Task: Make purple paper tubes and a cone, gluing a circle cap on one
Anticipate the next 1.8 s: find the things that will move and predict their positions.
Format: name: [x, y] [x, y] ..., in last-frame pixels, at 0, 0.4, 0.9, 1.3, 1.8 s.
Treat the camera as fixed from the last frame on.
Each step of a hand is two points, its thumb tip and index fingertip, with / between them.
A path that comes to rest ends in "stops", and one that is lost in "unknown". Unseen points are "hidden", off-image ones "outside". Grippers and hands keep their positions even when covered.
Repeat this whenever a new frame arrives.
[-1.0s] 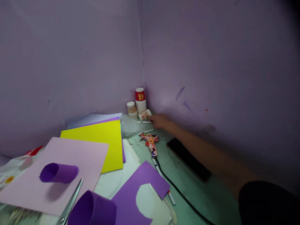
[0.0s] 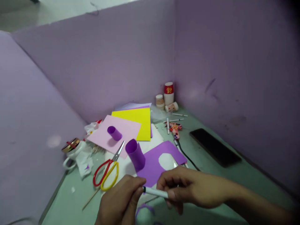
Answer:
white marker with dark green tip: [159, 193] [150, 222] [161, 192] [181, 195] [184, 151]
left hand: [141, 189]/[150, 183] [126, 221]/[133, 217] [110, 182]/[111, 179] [114, 165]/[117, 163] [102, 154]/[104, 153]
right hand: [163, 201]/[161, 201] [147, 221]/outside [149, 187]/[149, 200] [172, 183]/[167, 190] [171, 155]/[168, 155]

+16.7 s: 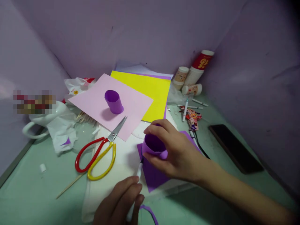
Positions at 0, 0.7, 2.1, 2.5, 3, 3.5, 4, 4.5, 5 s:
white marker with dark green tip: [136, 186] [143, 193] [169, 182] [153, 197] [118, 203] [108, 212] [137, 172] [138, 170] [135, 170]
wide purple paper tube: [155, 147] [151, 144] [151, 143] [152, 145] [156, 145] [227, 117] [191, 108] [184, 106] [184, 105]
left hand: [134, 196]/[141, 186] [144, 192]/[149, 186] [171, 193]/[175, 186] [154, 202]/[156, 195] [120, 200]/[123, 195] [106, 220]/[115, 208] [135, 175]/[140, 166] [134, 175]/[140, 168] [132, 173]/[137, 166]
right hand: [151, 154]/[143, 134] [152, 153]/[143, 134] [150, 151]/[144, 130] [152, 153]/[145, 133] [157, 154]/[149, 130] [217, 125]/[232, 93] [190, 110]/[190, 90] [180, 107]/[181, 88] [183, 106]/[180, 92]

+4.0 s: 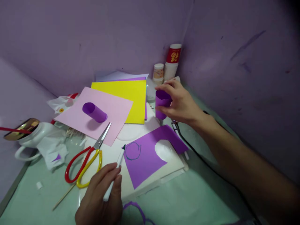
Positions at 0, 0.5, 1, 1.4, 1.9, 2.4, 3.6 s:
white marker with dark green tip: [115, 173] [116, 171] [115, 171] [108, 170] [82, 124] [94, 128] [81, 132]
scissors with red and yellow handles: [92, 154] [92, 154] [92, 154] [92, 154] [92, 154] [92, 154] [97, 165]
left hand: [114, 176]/[117, 167] [114, 176]/[118, 168] [112, 175]/[116, 168] [105, 174]/[108, 167] [87, 133]/[95, 125] [85, 175]/[90, 157] [94, 171]/[100, 162]
right hand: [159, 107]/[154, 89] [155, 105]/[152, 87] [159, 103]/[152, 91] [159, 100]/[155, 83] [150, 156]/[143, 150] [180, 184]/[174, 171] [86, 143]/[86, 140]

